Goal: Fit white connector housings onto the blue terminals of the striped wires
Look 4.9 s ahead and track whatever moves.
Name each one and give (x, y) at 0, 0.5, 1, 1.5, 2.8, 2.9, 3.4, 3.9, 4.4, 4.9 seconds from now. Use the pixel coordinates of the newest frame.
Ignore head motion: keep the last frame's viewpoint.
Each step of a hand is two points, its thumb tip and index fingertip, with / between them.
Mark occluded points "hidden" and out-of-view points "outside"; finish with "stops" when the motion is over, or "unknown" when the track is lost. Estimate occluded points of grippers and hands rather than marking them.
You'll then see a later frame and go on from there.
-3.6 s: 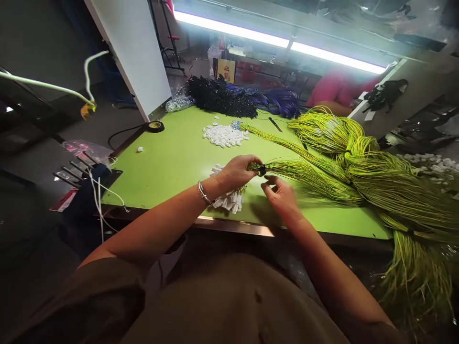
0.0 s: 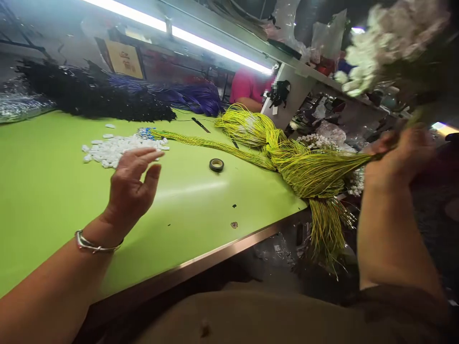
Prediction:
striped wire bundle with white connectors: (380, 148) (322, 161) (254, 176) stops
striped wire bundle with blue terminals: (201, 142) (201, 142) (201, 142) (201, 143) (128, 222) (134, 223) (123, 231) (159, 219) (167, 204) (180, 193)
strip of black tape: hidden hidden hidden hidden hidden hidden (167, 192) (157, 186) (232, 126) (301, 101)
left hand: (160, 168)/(168, 154) (178, 179)/(182, 174) (182, 189)/(184, 187) (181, 193)/(183, 189) (191, 203)/(193, 202) (192, 201)/(195, 201) (185, 207)/(191, 206) (193, 210)/(196, 210) (181, 184)/(187, 189) (179, 178)/(183, 187)

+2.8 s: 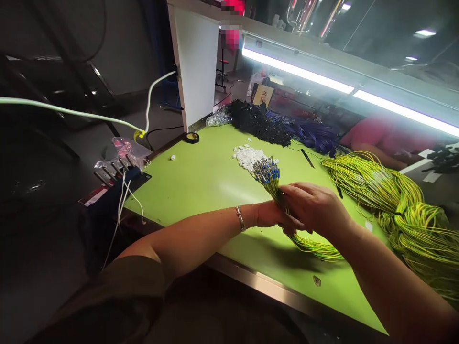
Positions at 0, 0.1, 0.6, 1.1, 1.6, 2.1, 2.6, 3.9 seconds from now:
striped wire bundle with blue terminals: (290, 225) (287, 226) (288, 229) (294, 232) (297, 222) (291, 214) (288, 212) (300, 187)
strip of black tape: hidden hidden (291, 209) (280, 198) (370, 176) outside hidden hidden
left hand: (308, 231)/(305, 231) (306, 229)/(306, 230) (305, 232)/(305, 233) (304, 238)/(301, 238) (300, 208)/(299, 214) (292, 200)/(291, 208) (291, 197)/(291, 206) (286, 189)/(283, 181)
right hand: (288, 197)/(281, 193) (289, 196)/(283, 198) (290, 190)/(284, 189) (287, 198)/(284, 202) (382, 174)/(380, 176) outside unknown

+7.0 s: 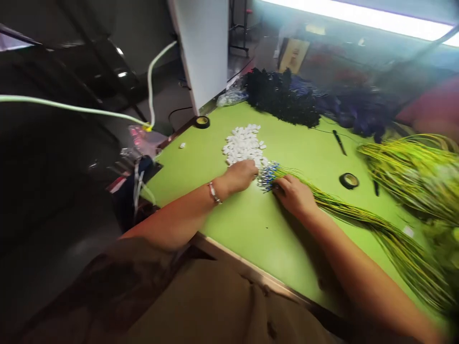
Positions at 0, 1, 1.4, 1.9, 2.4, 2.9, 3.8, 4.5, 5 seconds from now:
striped wire bundle with blue terminals: (319, 199) (323, 187) stops
white connector housing: hidden (268, 180) (272, 179) (268, 178) (270, 181) (273, 182) (269, 212) (268, 204) (268, 204)
striped wire with blue terminal: hidden (283, 182) (279, 180) (279, 183) (277, 186) (279, 184) (276, 219) (276, 205) (276, 205)
left hand: (251, 175)/(251, 179) (272, 179)/(273, 178) (273, 182)/(273, 178) (273, 177)/(270, 179) (273, 183)/(271, 178) (273, 185)/(270, 182) (265, 217)/(272, 222) (261, 177)/(268, 172) (255, 167)/(263, 166)
right hand: (271, 189)/(270, 185) (281, 183)/(281, 188) (279, 184)/(278, 187) (280, 186)/(278, 189) (277, 188)/(276, 191) (274, 187)/(273, 190) (276, 185)/(270, 181) (273, 183)/(274, 181) (278, 181)/(277, 182)

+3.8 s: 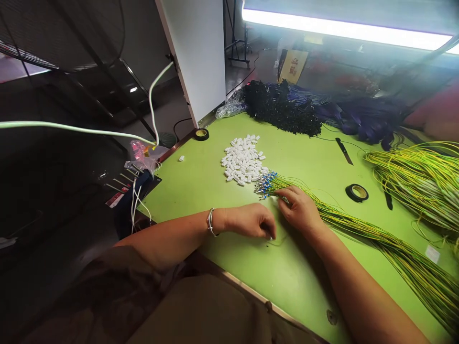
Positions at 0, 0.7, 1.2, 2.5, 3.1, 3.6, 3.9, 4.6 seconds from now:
white connector housing: hidden hidden hidden (263, 180) (270, 194) (272, 195) stops
striped wire with blue terminal: (278, 243) (281, 230) stops
left hand: (267, 237)/(275, 243) (263, 190)/(272, 186) (257, 181)/(265, 180) (257, 184)/(265, 184) (272, 192)/(267, 191) (274, 198)/(270, 191) (275, 194)/(272, 191) (276, 192)/(269, 196)
right hand: (280, 200)/(274, 195) (277, 197)/(278, 194) (282, 195)/(281, 196) (281, 195)/(282, 202) (278, 198)/(280, 207) stops

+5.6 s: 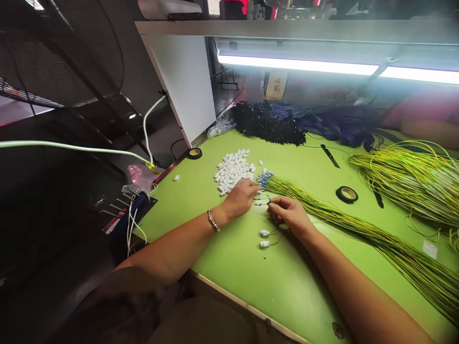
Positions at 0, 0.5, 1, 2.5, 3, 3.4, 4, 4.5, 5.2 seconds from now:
white connector housing: hidden (254, 191) (256, 207) (259, 209) (261, 216) (260, 212) (260, 244) (256, 231) (256, 231)
white connector housing: hidden hidden hidden hidden hidden hidden hidden (236, 193) (256, 204)
striped wire with blue terminal: (271, 203) (272, 206) (270, 209) (270, 209) (270, 216) (270, 213) (274, 244) (268, 233) (268, 233)
left hand: (256, 193)/(263, 192) (254, 195)/(257, 195) (263, 203)/(263, 202) (266, 210)/(263, 206) (270, 217)/(264, 212) (270, 213)/(264, 209) (268, 238)/(267, 241) (234, 198)/(239, 198) (262, 200)/(257, 201)
right hand: (267, 204)/(270, 206) (269, 205)/(270, 213) (270, 208)/(273, 215) (269, 211)/(272, 214) (266, 215)/(273, 220) (266, 212)/(272, 218) (264, 206)/(263, 201) (270, 204)/(270, 206) (272, 205)/(276, 209)

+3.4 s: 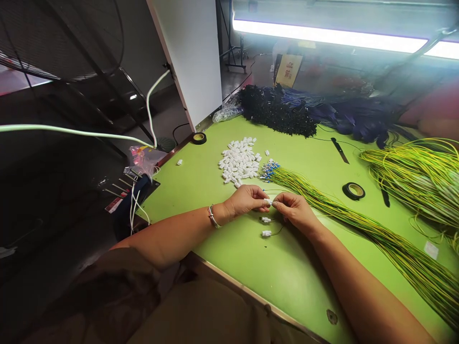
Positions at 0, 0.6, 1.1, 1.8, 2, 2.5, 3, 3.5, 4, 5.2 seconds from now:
white connector housing: (268, 202) (266, 233) (264, 221) stops
white connector housing: hidden hidden (240, 182) (261, 195) (262, 192) (262, 193) (267, 199) (270, 200) (258, 217) (258, 217)
striped wire with blue terminal: (275, 204) (278, 234) (273, 223) (273, 223) (273, 223) (273, 223) (273, 223) (273, 223) (273, 223) hidden
striped wire with blue terminal: hidden hidden (274, 194) (278, 195) (279, 193) (276, 200) (277, 201) (277, 202) (269, 219) hidden
left hand: (275, 204)/(268, 200) (270, 228)/(269, 231) (238, 187)/(242, 187) (267, 190)/(262, 192) (266, 189)/(260, 190) (265, 189)/(262, 190) (271, 197)/(266, 194) (272, 200)/(268, 198) (255, 183)/(262, 184) (271, 193)/(266, 199)
right hand: (270, 203)/(276, 209) (267, 197)/(267, 192) (274, 195)/(274, 197) (277, 196)/(280, 201) (276, 194)/(276, 199) (271, 200)/(273, 206) (271, 201)/(273, 207) (270, 202)/(275, 208) (275, 200)/(274, 196) (273, 198)/(278, 207)

